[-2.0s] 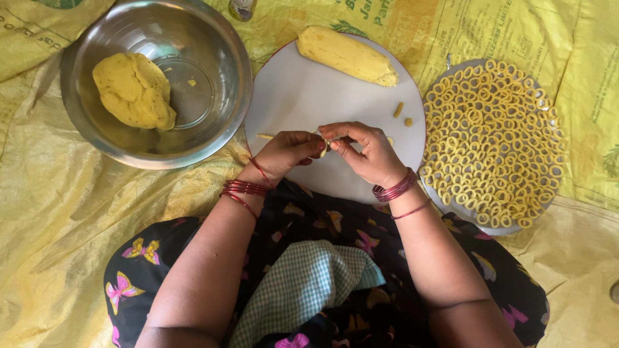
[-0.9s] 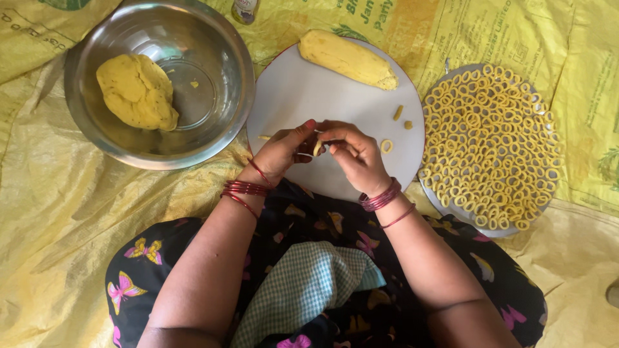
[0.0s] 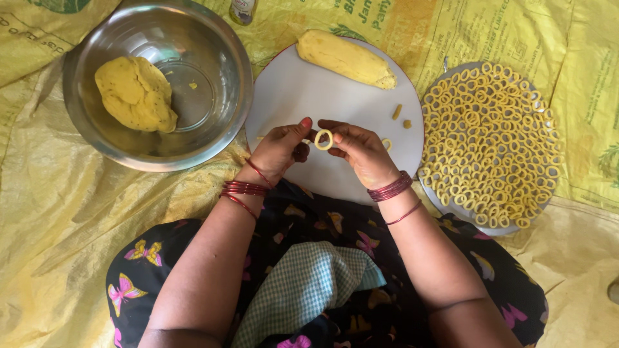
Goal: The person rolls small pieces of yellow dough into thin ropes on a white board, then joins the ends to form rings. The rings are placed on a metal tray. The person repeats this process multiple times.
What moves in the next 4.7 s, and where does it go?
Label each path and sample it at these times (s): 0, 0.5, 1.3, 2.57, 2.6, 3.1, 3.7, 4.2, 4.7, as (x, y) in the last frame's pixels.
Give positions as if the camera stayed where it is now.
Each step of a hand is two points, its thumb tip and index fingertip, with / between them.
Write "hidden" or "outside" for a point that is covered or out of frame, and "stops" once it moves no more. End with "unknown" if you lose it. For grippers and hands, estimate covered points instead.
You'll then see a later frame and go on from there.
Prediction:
yellow dough ring: (324, 140) (353, 116) hidden (383, 130) stops
yellow dough rope / ring: (288, 140) (288, 140) (288, 140) (301, 149) (302, 149) (315, 135) (323, 124) (312, 132) (311, 139)
left hand: (308, 122)/(318, 142) (304, 123)/(310, 127) (275, 111)/(275, 105) (301, 156)/(310, 135) (303, 155)/(310, 138) (317, 151)/(320, 144) (316, 138)/(319, 144) (312, 135)/(315, 133) (316, 139)/(321, 139)
right hand: (337, 136)/(323, 131) (360, 125)/(357, 118) (380, 123)/(376, 116) (331, 147)/(326, 143) (331, 146)/(326, 142) (346, 129)/(340, 120) (346, 124)/(344, 115) (324, 138)/(328, 127) (323, 144)/(325, 135)

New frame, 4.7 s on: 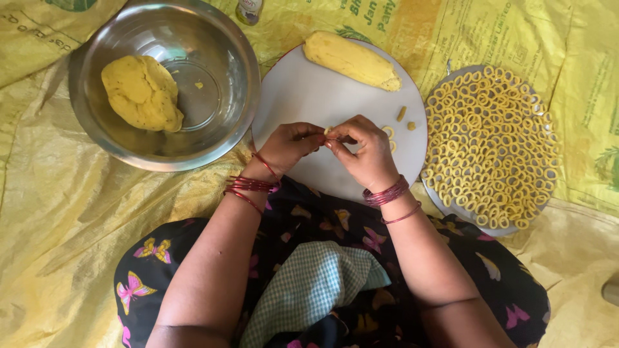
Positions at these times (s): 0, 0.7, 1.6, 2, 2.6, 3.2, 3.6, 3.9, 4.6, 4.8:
yellow dough rope / ring: (327, 134) (368, 171) (364, 181) (358, 180) (362, 160) (348, 156) (350, 156) (349, 157) (347, 172) (344, 172)
left hand: (322, 139)/(326, 139) (354, 168)/(361, 172) (351, 176)/(361, 177) (347, 175)/(362, 176) (341, 160)/(360, 159) (342, 167)/(349, 156) (345, 169)/(352, 158) (346, 169)/(355, 162) (340, 161)/(352, 176) (342, 165)/(342, 165)
right hand: (329, 143)/(332, 134) (380, 162)/(365, 160) (394, 172)/(382, 161) (388, 171)/(379, 161) (357, 173)/(354, 179) (364, 173)/(353, 176) (368, 167)/(357, 169) (363, 165)/(356, 165) (357, 171)/(357, 164) (358, 166)/(348, 168)

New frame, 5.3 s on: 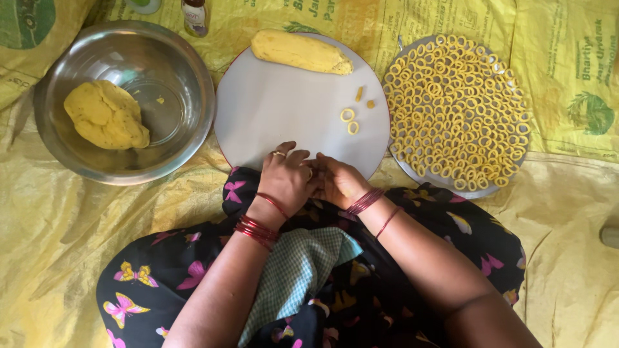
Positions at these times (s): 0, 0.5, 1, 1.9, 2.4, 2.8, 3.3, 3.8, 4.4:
yellow dough rope / ring: (341, 143) (369, 130) (375, 119) (382, 115) (439, 162) hidden hidden hidden hidden
yellow dough ring: (353, 128) (353, 128) (353, 128) (353, 128) (353, 128) (353, 128) (353, 128) (388, 133) (418, 134)
left hand: (310, 174)/(305, 169) (274, 130)/(281, 136) (240, 128)/(241, 121) (270, 139)/(267, 138) (281, 154)/(274, 146) stops
right hand: (321, 153)/(305, 163) (367, 126)/(367, 121) (384, 126)/(384, 118) (385, 119)/(387, 115) (438, 164)/(438, 160) (443, 168)/(440, 166) (374, 135)/(372, 131) (397, 133)/(400, 129) (412, 133)/(411, 129)

